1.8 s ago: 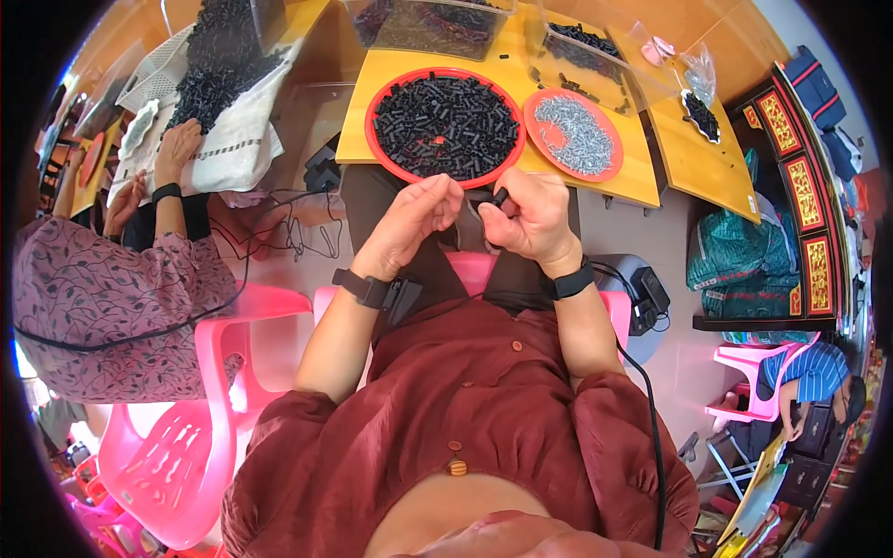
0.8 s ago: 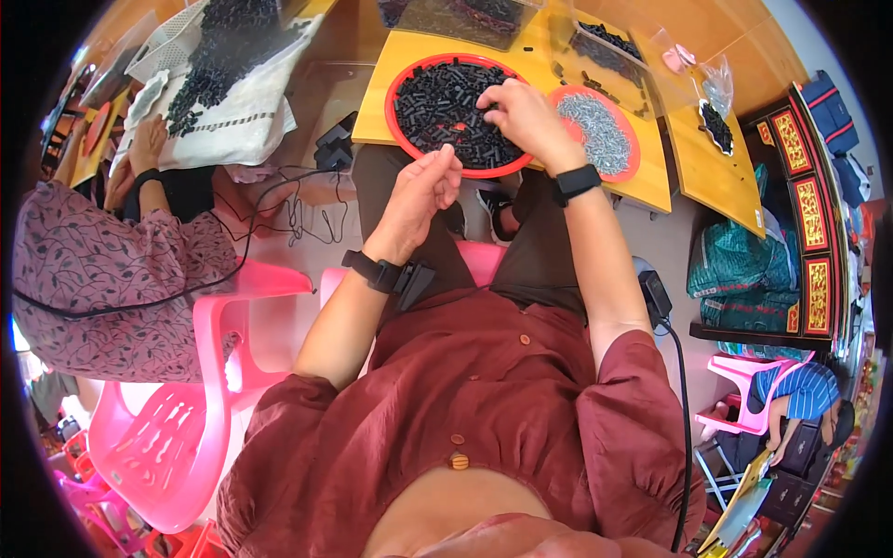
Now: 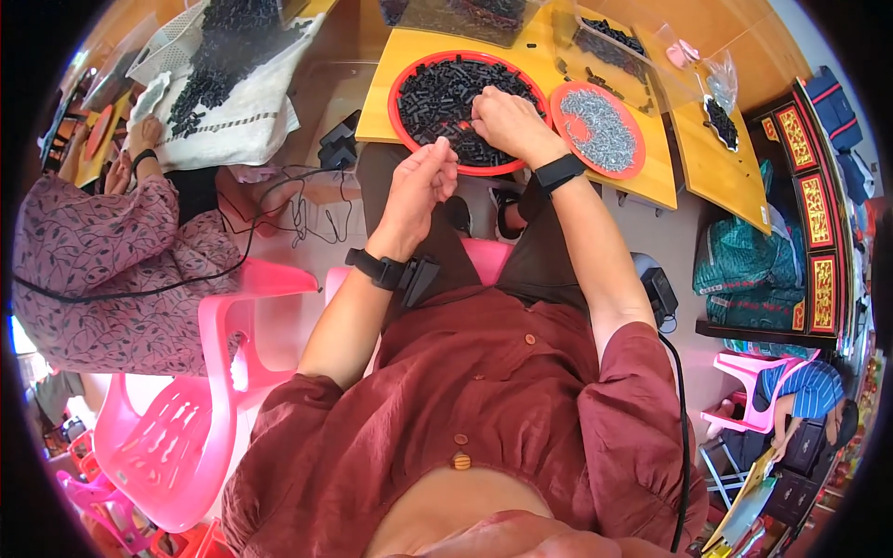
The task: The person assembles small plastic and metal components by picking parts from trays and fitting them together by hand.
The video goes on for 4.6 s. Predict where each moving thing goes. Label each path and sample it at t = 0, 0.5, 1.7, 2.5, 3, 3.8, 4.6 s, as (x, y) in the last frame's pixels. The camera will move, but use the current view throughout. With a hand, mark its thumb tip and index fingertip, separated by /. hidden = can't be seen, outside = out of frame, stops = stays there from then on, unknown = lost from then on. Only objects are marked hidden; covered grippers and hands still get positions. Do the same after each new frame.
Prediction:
small black plastic piece: hidden (432, 137) (448, 148) (464, 147) (481, 169) (464, 149) (466, 150)
left hand: (440, 142)/(453, 159) (421, 140)/(438, 129) (436, 141)/(455, 136) (454, 149)/(463, 136) (476, 168)/(484, 160) (449, 150)/(458, 145) (450, 150)/(459, 144)
right hand: (478, 121)/(482, 114) (442, 146)/(448, 135) (573, 119)/(577, 117) (481, 146)/(473, 135) (494, 168)/(494, 149) (478, 126)/(466, 116) (468, 104)/(461, 101)

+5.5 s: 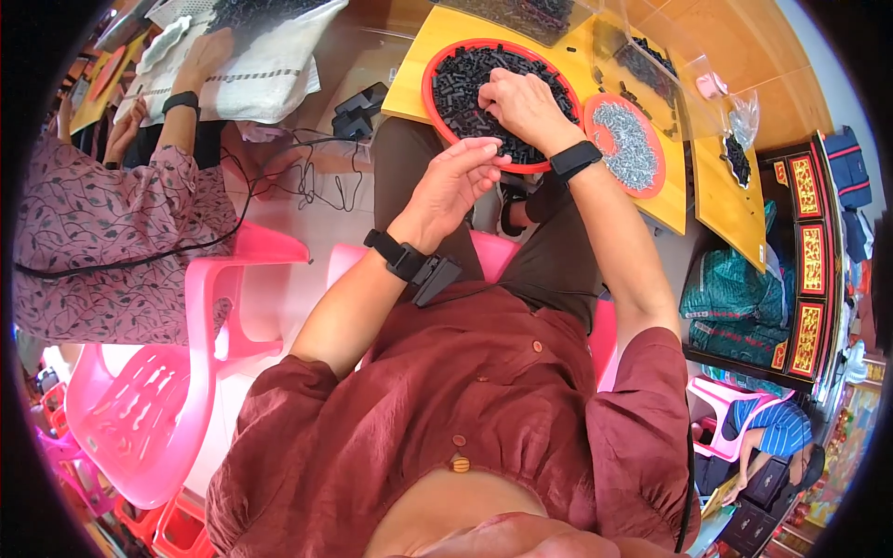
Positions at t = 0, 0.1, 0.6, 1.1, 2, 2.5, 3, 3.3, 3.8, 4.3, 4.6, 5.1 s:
small black plastic piece: (501, 150) (500, 150) (494, 141) (486, 139) (490, 144) (497, 146) (496, 154) (501, 155) (504, 165) (506, 198) (506, 199) (524, 202)
small black plastic piece: hidden hidden (505, 103) (494, 146) hidden hidden hidden hidden hidden hidden hidden hidden
right hand: (492, 105)/(490, 102) (492, 105)/(491, 103) (512, 109)/(516, 104) (506, 156)/(507, 144) (502, 159)/(525, 119) (504, 157)/(542, 122) (501, 174)/(512, 141) (499, 177)/(514, 147) (505, 186)/(523, 164) (503, 214)/(522, 200) (500, 217)/(521, 203) (508, 205)/(517, 187)

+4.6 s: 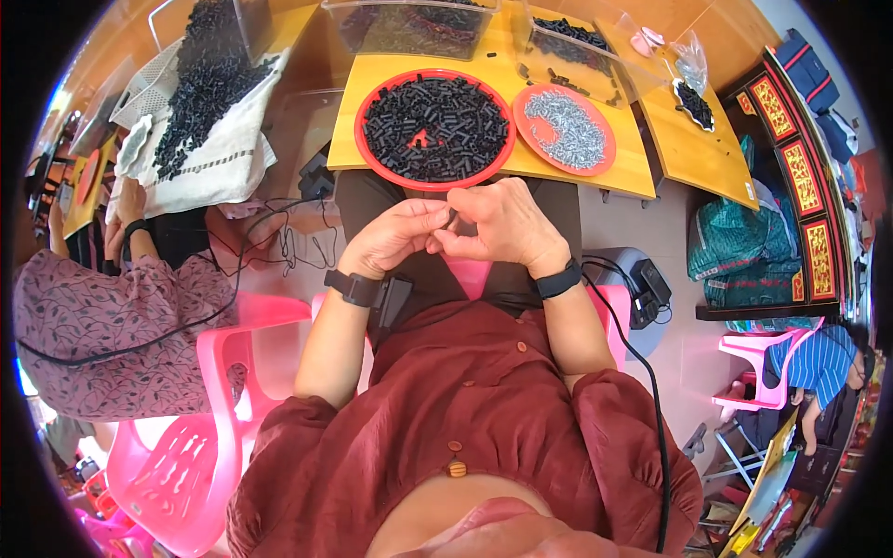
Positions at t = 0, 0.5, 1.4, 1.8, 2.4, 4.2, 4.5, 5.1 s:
left hand: (446, 211)/(452, 228) (431, 182)/(453, 201) (450, 195)/(454, 209) (453, 192)/(455, 208) (451, 191)/(454, 208) (413, 171)/(418, 172) unknown
right hand: (450, 238)/(466, 220) (449, 226)/(453, 207) (518, 74)/(526, 78) (419, 128)/(426, 129) (418, 144)/(420, 135) (539, 124)/(551, 126) (547, 119)/(557, 116) (552, 129)/(562, 125)

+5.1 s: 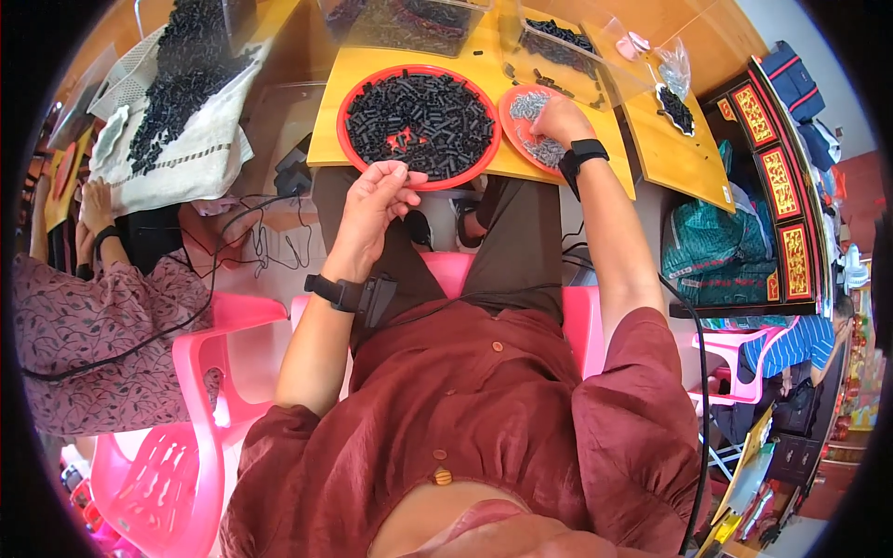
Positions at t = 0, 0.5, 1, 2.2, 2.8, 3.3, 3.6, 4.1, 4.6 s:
small black plastic piece: (409, 176) (396, 162) (412, 169) (429, 185) (428, 187) (428, 188) (417, 175) (405, 168) (411, 173)
tiny silver metal spring: hidden (500, 106) (413, 164) hidden hidden hidden hidden hidden hidden
small black plastic piece: hidden hidden hidden hidden hidden hidden (405, 131) (413, 162) hidden
left hand: (398, 167)/(405, 169) (384, 161)/(395, 153) (399, 166)/(405, 160) (418, 177)/(426, 178) (416, 178)/(425, 179) (417, 179)/(425, 180) (402, 170)/(414, 168) (389, 165)/(398, 162) (399, 168)/(404, 162)
right hand: (536, 129)/(546, 125) (503, 112)/(508, 110) (422, 178)/(425, 165) (420, 139)/(417, 130) (422, 123)/(416, 122) (405, 135)/(407, 131) (412, 131)/(419, 127) (418, 182)/(421, 160) (418, 186)/(425, 148)

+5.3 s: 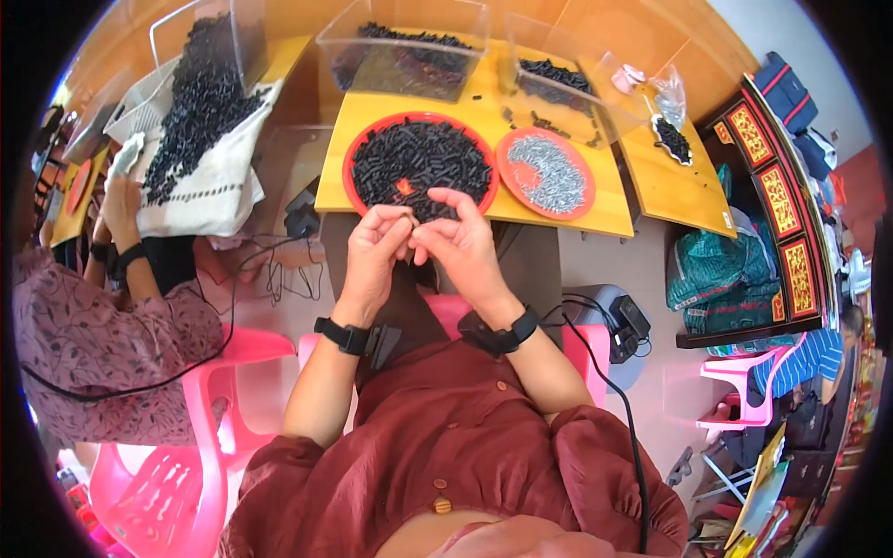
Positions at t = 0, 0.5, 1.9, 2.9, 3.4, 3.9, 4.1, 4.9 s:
small black plastic piece: (413, 223) (414, 221) (445, 247) (442, 274) (452, 269) (451, 271) (449, 303) hidden
left hand: (404, 220)/(406, 212) (404, 220)/(412, 215) (439, 247)/(439, 267) (431, 263)/(441, 267) (445, 256)/(447, 271) (434, 239)/(445, 264) (425, 224)/(439, 257) (438, 231)/(442, 252)
right hand: (419, 233)/(431, 198) (419, 238)/(422, 202) (440, 269)/(457, 247) (434, 287)/(457, 277) (439, 280)/(463, 275) (439, 280)/(463, 275) (436, 306)/(460, 296) (450, 156)/(448, 152)

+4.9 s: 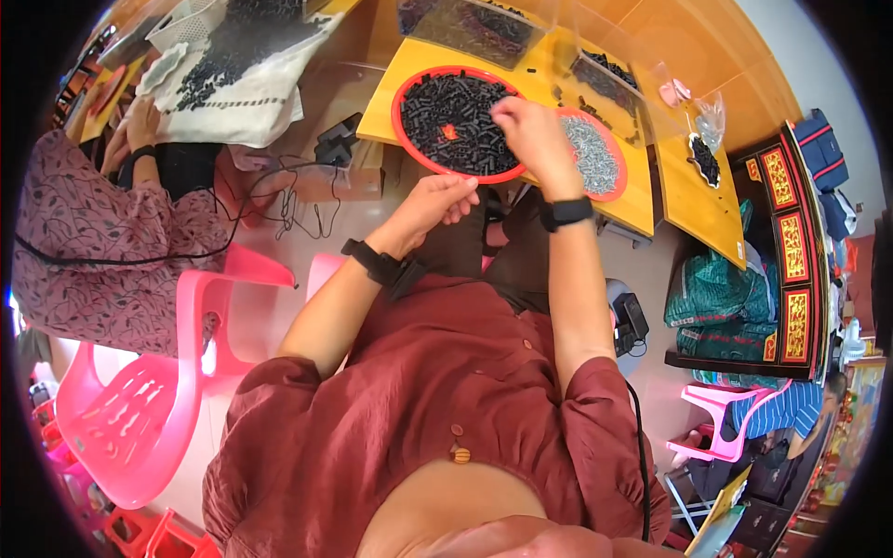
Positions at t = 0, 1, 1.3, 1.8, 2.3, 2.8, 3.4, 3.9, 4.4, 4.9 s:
small black plastic piece: hidden hidden hidden (443, 129) (442, 150) hidden hidden hidden (430, 171) (425, 175)
small black plastic piece: hidden hidden hidden hidden hidden hidden hidden (455, 131) (439, 145) (442, 154)
right hand: (500, 115)/(498, 111) (488, 122)/(484, 120) (452, 127)/(452, 124) (452, 124)/(456, 121) (457, 153)/(455, 150) (469, 127)/(473, 124) (462, 133)/(463, 124) (460, 130)/(463, 126) (453, 153)/(451, 143) (573, 145)/(583, 144)

